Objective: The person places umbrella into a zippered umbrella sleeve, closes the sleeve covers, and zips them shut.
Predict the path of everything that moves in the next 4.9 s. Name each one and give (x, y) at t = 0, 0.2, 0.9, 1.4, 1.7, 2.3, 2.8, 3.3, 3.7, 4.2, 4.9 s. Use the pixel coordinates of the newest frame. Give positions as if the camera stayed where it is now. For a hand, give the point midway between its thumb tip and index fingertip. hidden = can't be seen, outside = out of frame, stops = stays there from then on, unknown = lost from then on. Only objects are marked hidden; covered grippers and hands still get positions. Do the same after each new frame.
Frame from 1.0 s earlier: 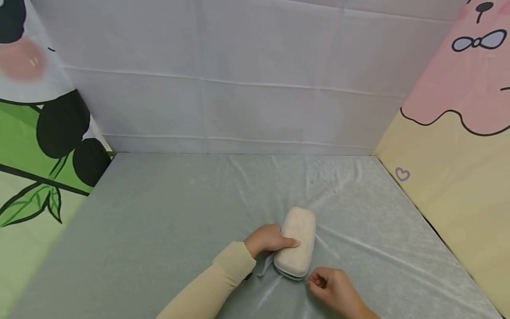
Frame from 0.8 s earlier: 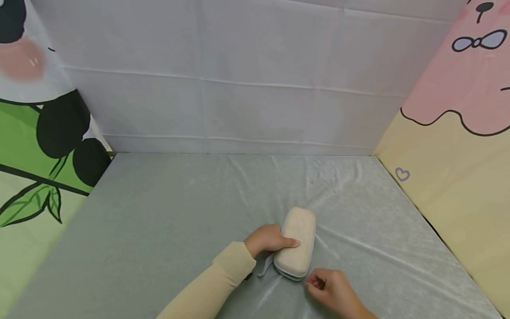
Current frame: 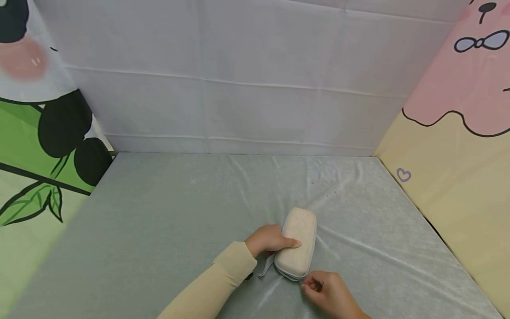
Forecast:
right hand: (293, 286) (293, 287) (291, 287) (287, 287) (285, 287) (279, 286) (276, 284) (272, 282) (275, 283) (274, 285) (273, 274)

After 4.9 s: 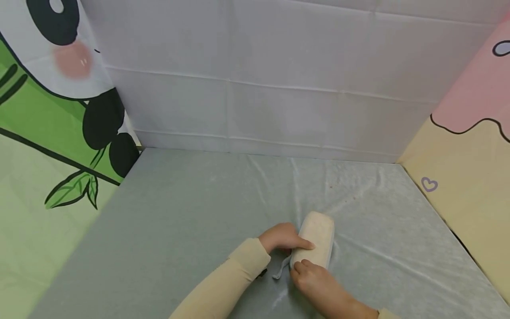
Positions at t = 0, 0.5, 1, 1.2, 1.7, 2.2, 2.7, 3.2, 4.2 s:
left hand: (297, 247) (295, 246) (295, 244) (294, 243) (296, 246) (295, 244) (295, 243) (273, 243) (312, 294)
right hand: (290, 273) (288, 267) (281, 263) (281, 261) (281, 259) (280, 257) (278, 253) (283, 253) (287, 243)

